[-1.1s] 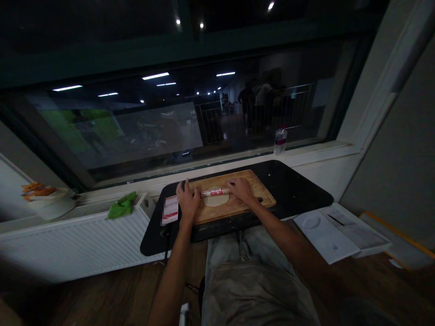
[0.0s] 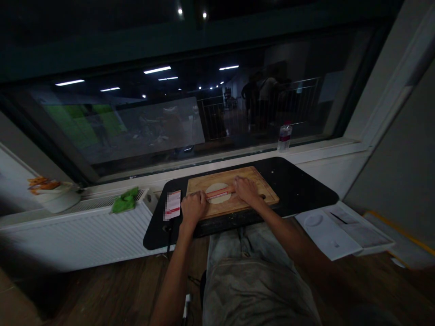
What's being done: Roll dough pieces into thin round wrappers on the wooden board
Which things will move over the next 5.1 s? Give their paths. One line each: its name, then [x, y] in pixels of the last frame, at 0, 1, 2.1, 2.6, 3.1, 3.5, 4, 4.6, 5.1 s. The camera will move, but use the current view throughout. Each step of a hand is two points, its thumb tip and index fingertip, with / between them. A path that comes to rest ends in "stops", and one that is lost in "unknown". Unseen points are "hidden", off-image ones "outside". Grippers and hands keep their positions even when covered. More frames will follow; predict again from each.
left hand: [202, 192]/[201, 198] [202, 187]/[201, 188] [205, 194]/[204, 199] [206, 194]/[205, 198] [206, 189]/[207, 189] [206, 197]/[205, 199] [206, 196]/[206, 199] [208, 189]/[207, 186] [208, 196]/[208, 196]
right hand: [235, 181]/[235, 181] [228, 182]/[227, 182] [235, 186]/[236, 189] [238, 190]/[239, 192] [235, 184]/[236, 187] [237, 189]/[238, 191] [239, 193]/[238, 190] [235, 184]/[236, 187] [236, 187]/[237, 189]

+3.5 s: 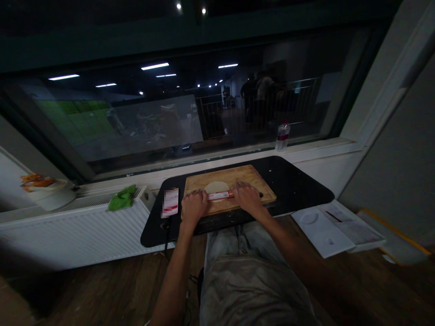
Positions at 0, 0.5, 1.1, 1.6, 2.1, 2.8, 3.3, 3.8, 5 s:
left hand: [204, 196]/[203, 197] [204, 194]/[204, 198] [206, 187]/[205, 184] [206, 195]/[205, 194] stops

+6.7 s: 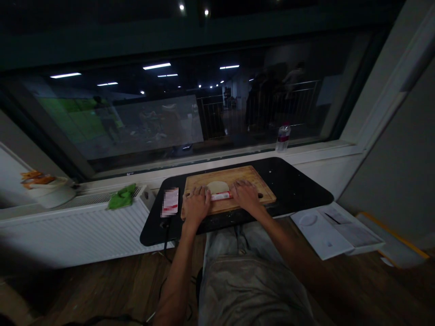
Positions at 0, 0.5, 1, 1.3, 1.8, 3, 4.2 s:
right hand: [233, 186]/[234, 189] [230, 180]/[232, 183] [225, 194]/[220, 195] [225, 198]/[222, 201] [222, 198]/[221, 201] [223, 198]/[226, 199] [222, 198]/[222, 199]

